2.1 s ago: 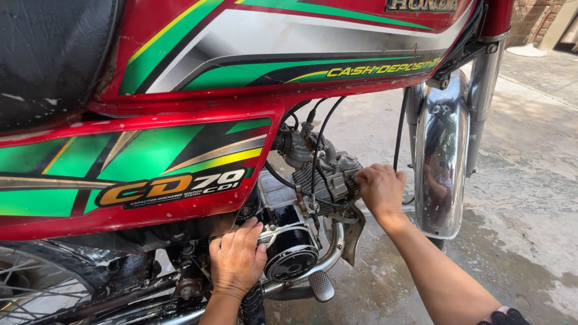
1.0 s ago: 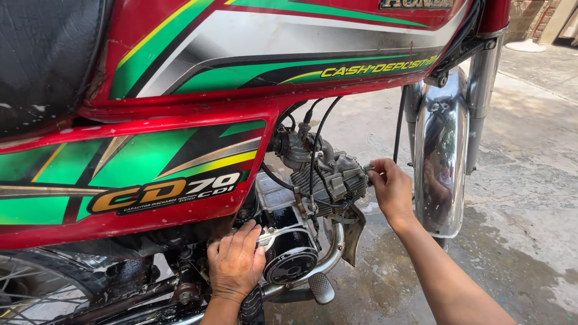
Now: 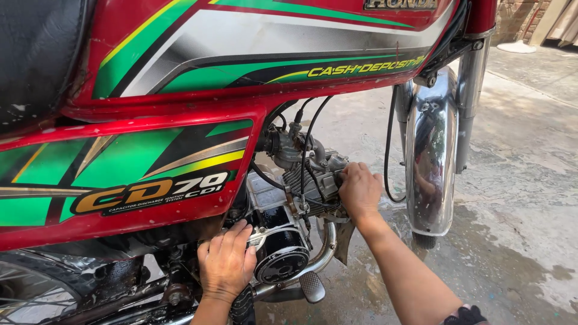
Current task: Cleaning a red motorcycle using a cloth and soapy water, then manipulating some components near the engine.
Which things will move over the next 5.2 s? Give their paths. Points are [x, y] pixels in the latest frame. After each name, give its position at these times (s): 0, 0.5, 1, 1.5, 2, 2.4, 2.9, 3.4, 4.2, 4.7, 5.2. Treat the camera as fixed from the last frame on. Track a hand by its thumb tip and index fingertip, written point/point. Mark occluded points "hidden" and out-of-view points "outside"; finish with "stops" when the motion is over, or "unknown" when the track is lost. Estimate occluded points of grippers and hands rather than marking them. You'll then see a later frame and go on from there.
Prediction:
small dark scrubbing pad: [340, 178] [334, 179] [337, 181] hidden hidden hidden [263, 208] [263, 208] [263, 207] [264, 209] [276, 219]
right hand: [342, 174]/[343, 175] [339, 177]/[337, 177] [338, 180]/[337, 180] [319, 194]/[316, 193] [315, 194]/[314, 194] [318, 193]/[317, 194] [268, 210]/[267, 208] [264, 201]/[263, 198] [267, 205]/[266, 206] [268, 204]/[265, 205] [279, 217]/[277, 214]

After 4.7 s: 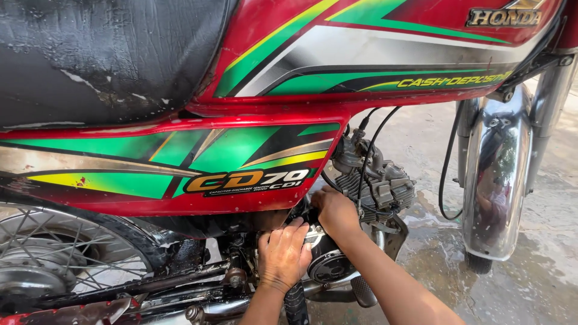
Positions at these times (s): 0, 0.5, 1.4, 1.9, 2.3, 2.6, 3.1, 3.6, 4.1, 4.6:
small dark scrubbing pad: [314, 209] [327, 219] [326, 221] [339, 227] hidden hidden hidden hidden hidden [321, 217]
left hand: [309, 246]/[306, 226] [309, 245]/[306, 226] [309, 245]/[306, 226] [312, 246]/[309, 225] [318, 239]/[317, 222] [324, 209]/[320, 202] [310, 209]/[305, 207] [321, 217]/[312, 215] [293, 273]/[296, 262] [302, 260]/[316, 223]
right hand: [319, 204]/[316, 205] [330, 218]/[328, 215] [329, 218]/[328, 219] [340, 228]/[340, 227] [344, 230]/[344, 228] [348, 230]/[349, 228] [351, 232]/[350, 230] [356, 231]/[355, 230] [359, 233]/[358, 230] [326, 218]/[324, 218]

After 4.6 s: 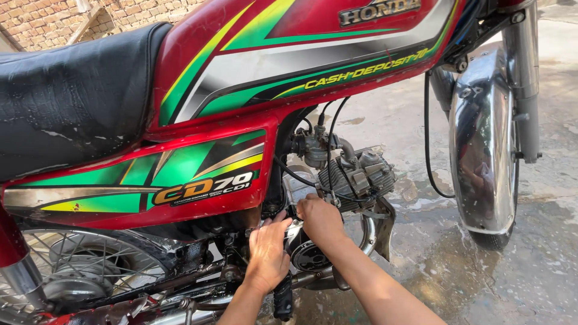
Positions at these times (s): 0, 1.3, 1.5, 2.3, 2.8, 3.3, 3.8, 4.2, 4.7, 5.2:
small dark scrubbing pad: [299, 212] [290, 208] [294, 217] [297, 216] [296, 215] [294, 202] [348, 216] [337, 203] [321, 215] [299, 215]
left hand: [282, 254]/[289, 218] [275, 263]/[278, 223] [275, 263]/[278, 222] [275, 261]/[281, 220] [278, 263]/[284, 221] [282, 263]/[287, 222] [286, 258]/[291, 218] [288, 254]/[294, 215] [287, 256]/[293, 216] [284, 260]/[289, 218]
right hand: [304, 213]/[302, 213] [298, 207]/[297, 210] [299, 214]/[297, 214] [301, 215]/[299, 215] [300, 217]/[300, 216] [301, 207]/[298, 207] [343, 216]/[343, 215] [339, 201]/[340, 199] [316, 217]/[319, 208] [307, 213]/[298, 209]

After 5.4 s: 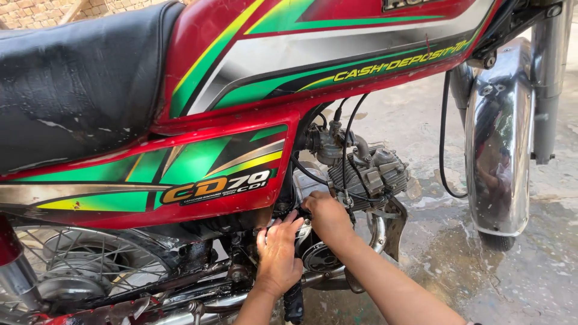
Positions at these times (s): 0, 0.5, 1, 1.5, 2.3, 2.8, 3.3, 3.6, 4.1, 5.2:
small dark scrubbing pad: [305, 211] [303, 212] [305, 211] [315, 217] [316, 216] [318, 215] [322, 187] [325, 170] [330, 141] hidden
left hand: [293, 263]/[298, 220] [291, 266]/[297, 221] [290, 264]/[296, 220] [294, 259]/[300, 217] [315, 224]/[317, 210] [314, 221]/[315, 210] [334, 141]/[333, 132] [339, 140]/[338, 138] [335, 134]/[330, 137] [339, 139]/[335, 137]
right hand: [317, 213]/[306, 208] [312, 214]/[306, 211] [311, 215]/[308, 211] [318, 229]/[316, 219] [310, 260]/[320, 214] [317, 238]/[352, 205] [322, 235]/[347, 205] [322, 234]/[346, 205] [322, 236]/[344, 203] [325, 236]/[337, 207]

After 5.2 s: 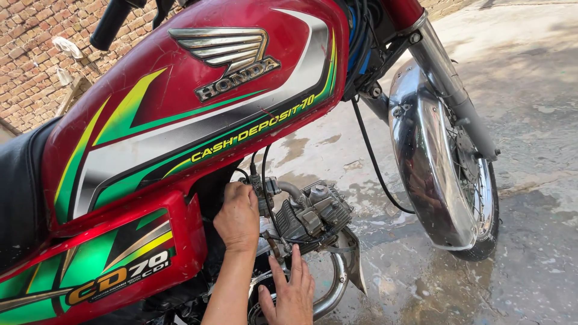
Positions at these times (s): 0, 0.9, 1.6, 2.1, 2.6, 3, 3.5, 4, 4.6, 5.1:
left hand: [252, 192]/[248, 190] [261, 202]/[258, 200] [260, 218]/[258, 197] [254, 225]/[258, 224] [255, 210]/[252, 208] [264, 206]/[260, 202] [265, 205]/[261, 200] [265, 206]/[264, 200] [262, 207]/[263, 202] [263, 212]/[261, 211]
right hand: [261, 290]/[272, 255] [262, 291]/[273, 258] [262, 290]/[273, 255] [263, 291]/[274, 257] [265, 219]/[274, 212] [270, 224]/[266, 223] [274, 228]/[270, 229] stops

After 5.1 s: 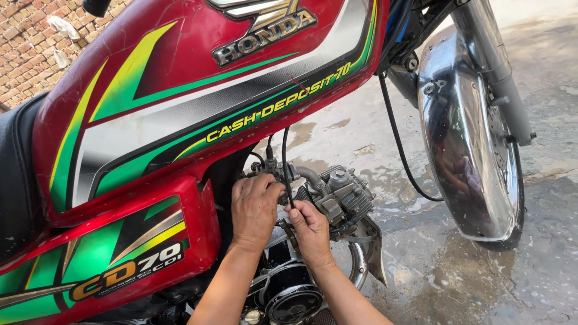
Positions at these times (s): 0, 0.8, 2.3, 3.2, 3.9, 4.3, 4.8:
left hand: [282, 193]/[280, 191] [278, 198]/[283, 189] [284, 189]/[277, 181] [282, 189]/[271, 178] [277, 185]/[273, 180] stops

